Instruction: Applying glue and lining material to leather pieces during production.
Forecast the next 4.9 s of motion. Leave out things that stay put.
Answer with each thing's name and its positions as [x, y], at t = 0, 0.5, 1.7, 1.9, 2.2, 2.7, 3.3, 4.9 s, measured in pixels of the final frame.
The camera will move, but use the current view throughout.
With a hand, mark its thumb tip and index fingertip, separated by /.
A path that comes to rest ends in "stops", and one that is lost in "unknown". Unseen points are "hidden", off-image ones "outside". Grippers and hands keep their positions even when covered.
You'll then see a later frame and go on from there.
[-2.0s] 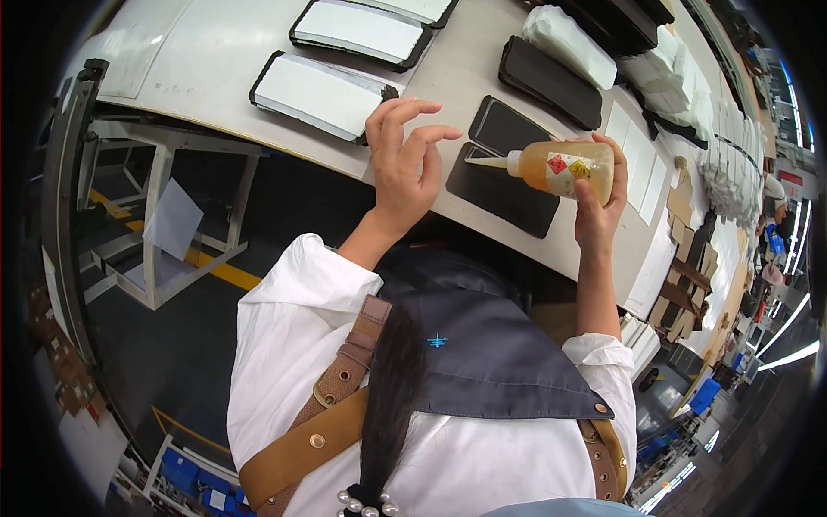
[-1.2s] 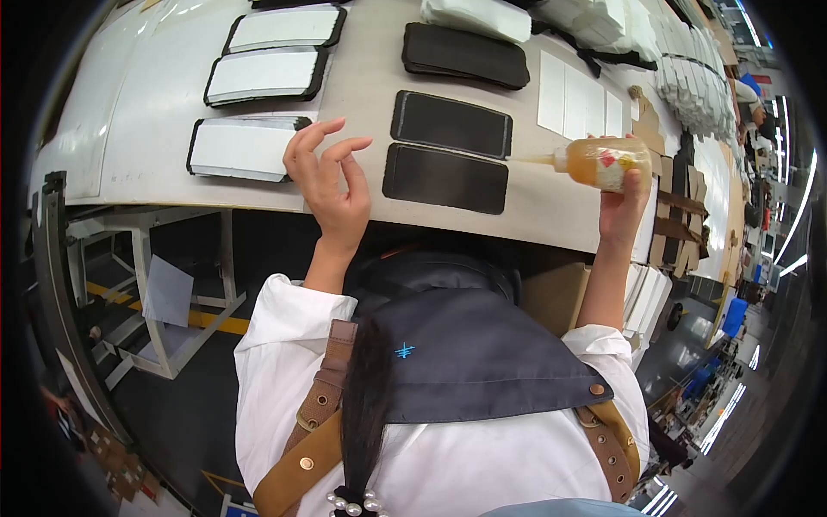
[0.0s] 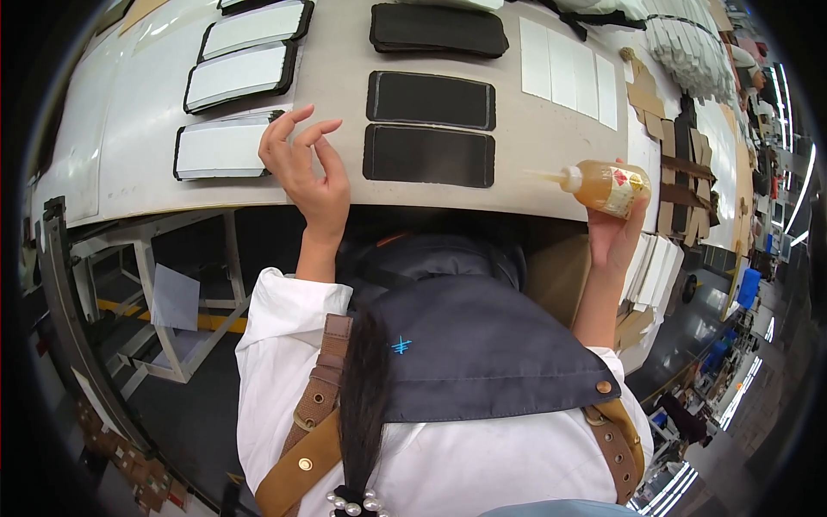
glue squeeze bottle: [605, 187] [559, 236] [513, 168] [650, 154] [671, 180] [667, 172] stops
translucent white lining sheet: hidden hidden hidden hidden hidden outside outside [438, 150]
left hand: [320, 136]/[333, 121] [321, 135]/[336, 120] [322, 136]/[335, 121] [319, 137]/[331, 123] [314, 142]/[331, 129] [321, 143]/[338, 129] [323, 141]/[337, 128] [385, 163]/[365, 161]
right hand: [638, 196]/[621, 165] [567, 248]/[594, 229] [561, 185]/[558, 146] [674, 181]/[652, 143] [676, 171]/[668, 155] [619, 71]/[595, 51] outside [466, 170]/[478, 154]

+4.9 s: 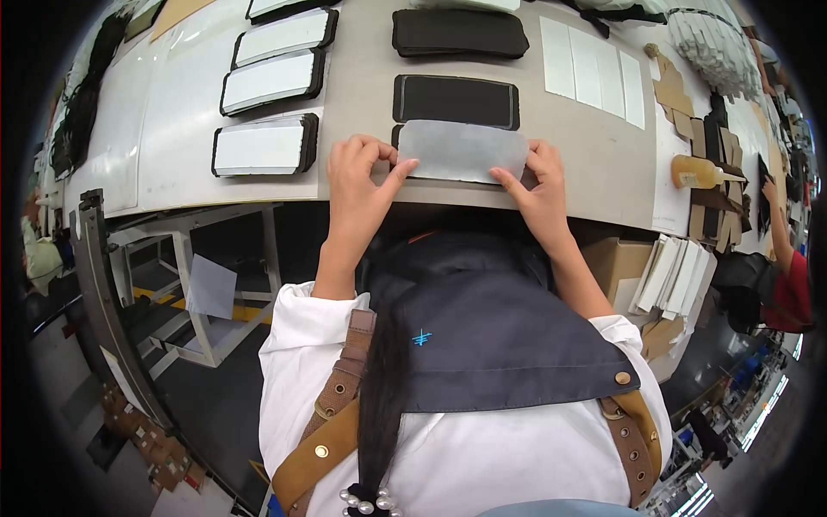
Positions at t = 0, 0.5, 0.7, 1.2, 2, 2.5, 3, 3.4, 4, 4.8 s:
translucent white lining sheet: hidden hidden hidden hidden hidden hidden outside outside [617, 0] [663, 60]
left hand: [413, 165]/[393, 162] [412, 169]/[392, 166] [411, 169]/[392, 166] [408, 161]/[391, 156] [398, 153]/[388, 126] [461, 218]/[437, 147] [413, 139]/[373, 88] [414, 79]/[421, 53] [529, 87]/[522, 49] outside
right hand: [492, 171]/[503, 155] [486, 175]/[511, 163] [486, 175]/[510, 163] [497, 166]/[517, 161] [508, 165]/[534, 127] [459, 218]/[498, 144] [515, 109]/[526, 65] outside [649, 26]/[638, 15] [694, 87]/[687, 68]

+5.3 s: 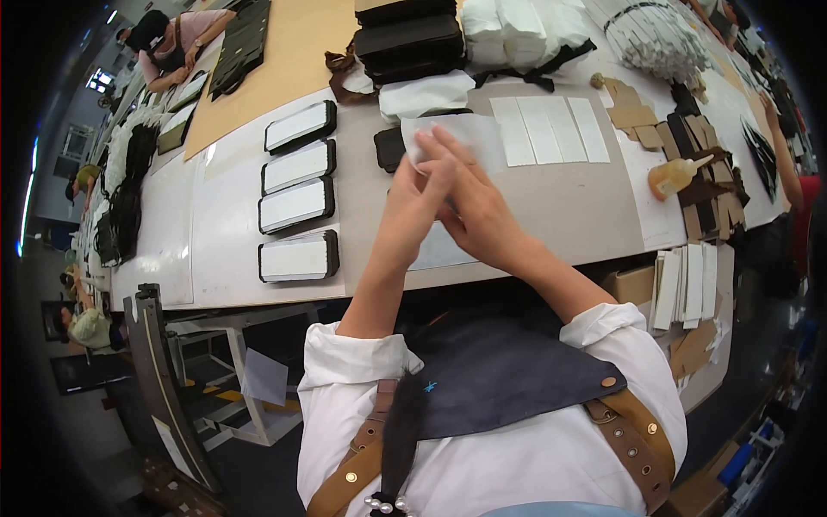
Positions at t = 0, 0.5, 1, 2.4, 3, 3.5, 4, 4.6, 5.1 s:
translucent white lining sheet: [454, 143] [463, 175] [432, 190] [442, 199] stops
left hand: [443, 152]/[457, 141] [430, 157]/[452, 166] [399, 200]/[399, 210] [412, 218]/[394, 219] [404, 214]/[388, 200] [397, 212]/[386, 191] [444, 230]/[411, 185] [454, 257]/[425, 209] [409, 220]/[378, 188]
right hand: [438, 187]/[430, 160] [484, 210]/[470, 160] [475, 198]/[484, 198] [486, 207]/[496, 201] [485, 199]/[495, 196] [492, 195]/[497, 173] [450, 230]/[460, 172] [464, 252]/[476, 191] [507, 187]/[513, 148]

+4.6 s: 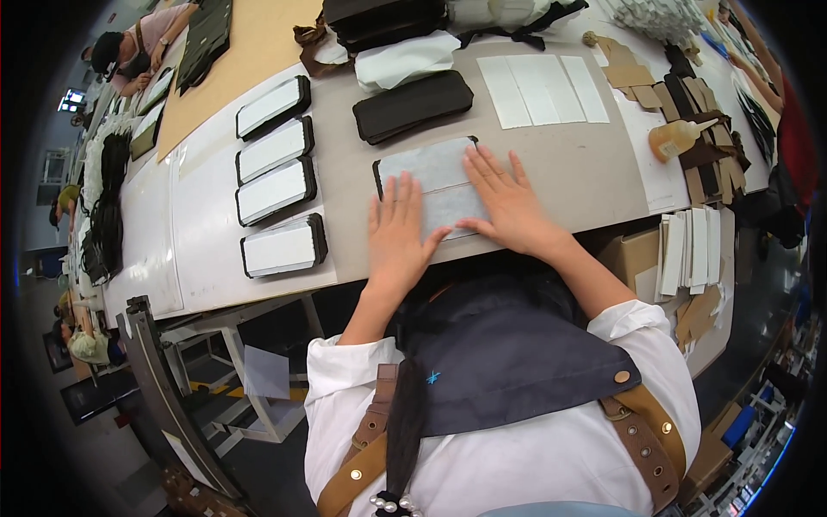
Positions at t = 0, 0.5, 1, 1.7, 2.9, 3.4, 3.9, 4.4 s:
white rectangular strip: [504, 92] [504, 92] [510, 87] [443, 190] [434, 216] stops
left hand: [451, 229]/[415, 181] [399, 194]/[361, 163] [388, 192]/[364, 167] [430, 197]/[425, 190] [388, 231]/[384, 223] [388, 230]/[387, 224] [392, 230]/[389, 225] [400, 234]/[393, 221]
right hand: [460, 223]/[469, 157] [501, 150]/[505, 109] [527, 106]/[525, 103] [479, 204]/[469, 154] [473, 225]/[459, 188] stops

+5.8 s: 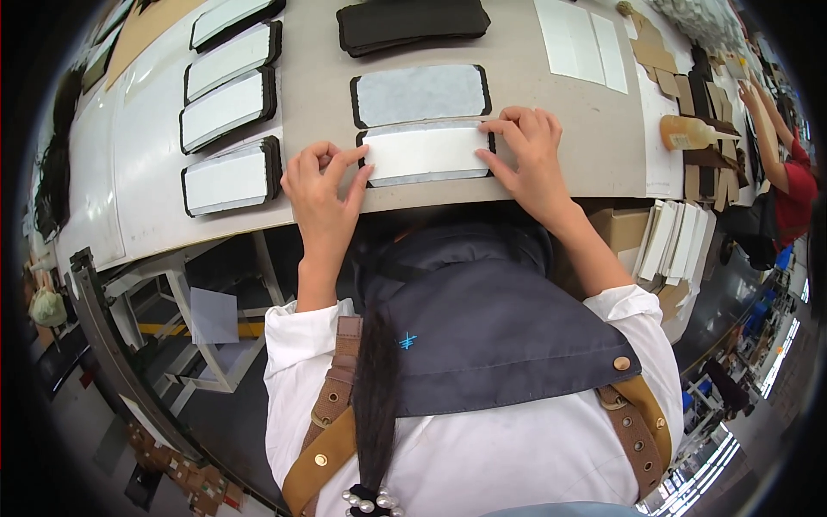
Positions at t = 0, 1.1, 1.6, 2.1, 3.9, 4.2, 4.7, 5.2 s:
white rectangular strip: [556, 35] [553, 32] [511, 62] [427, 130] [419, 93] stops
left hand: [367, 170]/[362, 150] [383, 192]/[330, 146] [381, 152]/[344, 112] [396, 135]/[393, 131] [358, 125]/[355, 104] stops
right hand: [488, 152]/[489, 123] [569, 69]/[551, 42] [577, 78]/[586, 57] [463, 146]/[458, 88] [448, 108]/[439, 71] [449, 109]/[440, 71] [466, 92]/[466, 54] [479, 75]/[469, 49]

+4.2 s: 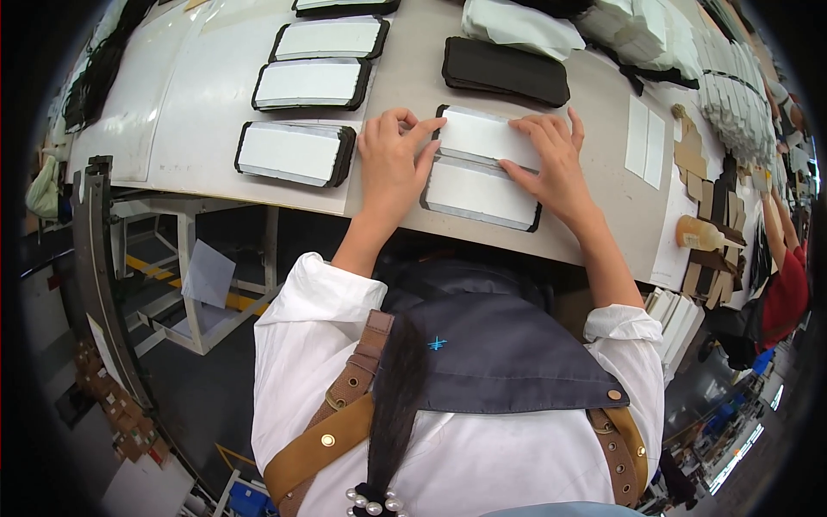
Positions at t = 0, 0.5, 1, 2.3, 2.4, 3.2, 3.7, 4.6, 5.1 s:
black leather piece: [481, 193] [481, 193] [481, 193] [481, 193] [481, 193] [481, 193] [482, 190] [301, 144] [286, 154]
black leather piece: [492, 138] [492, 138] [492, 138] [492, 138] [492, 138] [492, 138] [493, 137] [306, 73] [301, 85]
translucent white lining sheet: [481, 195] [481, 195] [481, 195] [481, 195] [481, 195] [481, 195] [482, 191] [301, 145] [286, 155]
translucent white lining sheet: [491, 141] [491, 141] [491, 141] [491, 141] [491, 141] [491, 141] [493, 139] [306, 75] [301, 87]
white rectangular strip: [482, 191] [482, 191] [482, 191] [482, 191] [482, 191] [482, 191] [482, 189] [301, 142] [286, 154]
white rectangular strip: [492, 138] [492, 141] [488, 141] [490, 139] [490, 138] [491, 138] [492, 135] [306, 71] [301, 84]
left hand: [434, 145]/[440, 124] [430, 147]/[440, 127] [430, 147]/[437, 125] [497, 192]/[509, 155] [496, 191]/[508, 154] [457, 163]/[440, 115] [440, 158]/[425, 141] [256, 136]/[233, 115] [302, 143]/[292, 119]
right hand: [510, 160]/[515, 125] [529, 150]/[540, 117] [544, 138]/[542, 112] [541, 167]/[539, 147] [539, 167]/[538, 146] [515, 178]/[532, 124] [541, 124]/[546, 121] [363, 52]/[368, 50] [403, 75]/[407, 57]

